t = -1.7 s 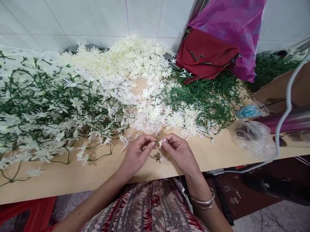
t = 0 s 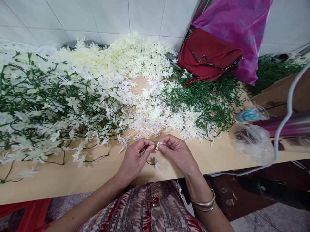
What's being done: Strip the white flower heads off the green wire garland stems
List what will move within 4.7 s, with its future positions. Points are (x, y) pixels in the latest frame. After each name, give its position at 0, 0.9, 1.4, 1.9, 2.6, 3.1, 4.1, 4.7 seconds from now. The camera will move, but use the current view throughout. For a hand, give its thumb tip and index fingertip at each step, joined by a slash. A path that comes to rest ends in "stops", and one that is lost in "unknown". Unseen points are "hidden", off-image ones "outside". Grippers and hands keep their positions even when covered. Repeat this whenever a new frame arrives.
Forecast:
right hand: (157, 146)/(159, 146) (158, 143)/(160, 142) (170, 130)/(168, 132) (168, 133)/(166, 130) (169, 133)/(166, 131) (169, 133)/(165, 132) (171, 133)/(169, 125) (171, 134)/(168, 133)

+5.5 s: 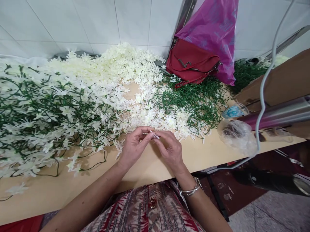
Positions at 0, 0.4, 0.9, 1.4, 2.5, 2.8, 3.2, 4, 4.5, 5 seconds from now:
left hand: (153, 134)/(154, 131) (147, 130)/(149, 128) (151, 133)/(151, 131) (152, 136)/(153, 133) (151, 134)/(151, 135) (150, 133)/(151, 134) (151, 134)/(151, 132) (152, 135)/(149, 138) stops
right hand: (155, 138)/(152, 133) (172, 132)/(170, 130) (160, 140)/(154, 136) (163, 139)/(162, 138) (155, 134)/(156, 135) (155, 135)/(156, 136) (155, 137)/(154, 138) (155, 140)/(155, 141) (154, 140)/(157, 138) (153, 138)/(152, 134)

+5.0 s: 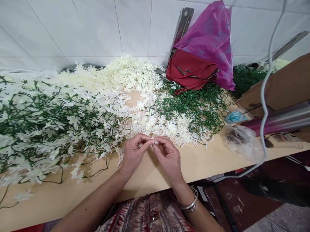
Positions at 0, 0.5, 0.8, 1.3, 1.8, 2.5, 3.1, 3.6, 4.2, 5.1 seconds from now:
small white flower head: (155, 140) (159, 142) (156, 141) (157, 143) (157, 142) (162, 139) (171, 137) (171, 137) (170, 136) (160, 139)
left hand: (153, 141)/(151, 143) (152, 143)/(156, 140) (139, 133)/(146, 132) (146, 106)/(145, 104) (142, 103)/(146, 100) (141, 106)/(144, 102) (152, 120)/(151, 120) (151, 121)/(146, 117) (137, 129)/(141, 123) (149, 108)/(150, 107)
right hand: (154, 145)/(153, 141) (161, 143)/(159, 141) (159, 144)/(158, 143) (160, 143)/(159, 145) (160, 142)/(158, 142) (164, 140)/(163, 140) (172, 138)/(171, 138) (171, 138)/(170, 138) (171, 137)/(170, 137) (160, 142)/(159, 142)

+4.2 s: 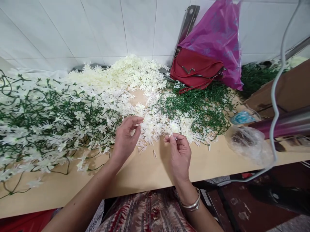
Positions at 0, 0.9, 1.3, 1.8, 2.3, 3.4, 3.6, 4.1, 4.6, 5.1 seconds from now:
small white flower head: (171, 135) (161, 137) (162, 136) (166, 136) (159, 141) (156, 146) stops
curved green wire stem: hidden (155, 106) (152, 106) (140, 154) (148, 156) (146, 159) stops
left hand: (139, 126)/(143, 120) (152, 106)/(153, 105) (145, 101)/(144, 102) (147, 138)/(147, 136) (149, 145)/(150, 144) (149, 147)/(151, 150) stops
right hand: (172, 136)/(172, 136) (162, 140)/(161, 140) (164, 138)/(163, 139) (168, 137)/(169, 136) (160, 141)/(161, 143) (156, 145)/(158, 147) (156, 145)/(158, 147) (154, 146)/(156, 149) stops

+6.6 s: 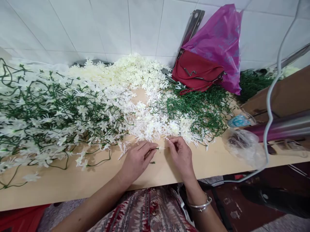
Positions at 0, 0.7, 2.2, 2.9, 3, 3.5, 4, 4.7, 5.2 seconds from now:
small white flower head: hidden hidden (153, 117) (149, 131) (148, 132) (154, 138) (153, 143) (151, 142) (154, 143)
left hand: (154, 150)/(158, 147) (154, 150)/(158, 146) (155, 115)/(152, 115) (150, 131)/(147, 131) (148, 132)/(147, 133) (148, 142)/(153, 141) (151, 144)/(151, 142) (149, 142)/(149, 141) (152, 143)/(149, 138)
right hand: (169, 141)/(169, 144) (171, 140)/(170, 141) (170, 141)/(168, 141) (165, 140)/(165, 140) (164, 139)/(164, 139) (161, 143)/(158, 143) (156, 145)/(156, 143) (154, 142)/(154, 136) (158, 141)/(157, 143)

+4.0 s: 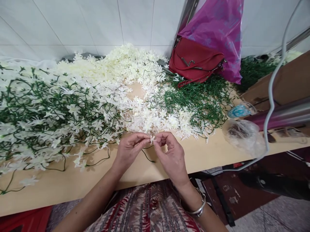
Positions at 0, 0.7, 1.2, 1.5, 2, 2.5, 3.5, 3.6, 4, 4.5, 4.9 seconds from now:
small white flower head: (160, 144) (160, 144) (160, 144) (160, 144) (160, 139) (160, 147) (160, 164) stops
curved green wire stem: (145, 153) (145, 153) (145, 153) (145, 153) (152, 148) (141, 163) (145, 158) (146, 159) (146, 158) stops
small white flower head: (152, 139) (149, 138) (152, 140) (176, 141) (172, 146) (156, 149) (154, 147) stops
left hand: (149, 141)/(150, 139) (148, 139)/(148, 137) (151, 140)/(148, 135) (156, 165)/(156, 159) (151, 152)/(153, 150) (149, 149)/(150, 150) stops
right hand: (155, 141)/(155, 139) (153, 139)/(152, 133) (157, 137)/(156, 139) (176, 140)/(178, 141) (172, 145)/(172, 146) (157, 146)/(158, 149) (153, 145)/(155, 148) (155, 145)/(156, 148) (155, 146)/(156, 149) (153, 145)/(155, 149) (154, 145)/(156, 142)

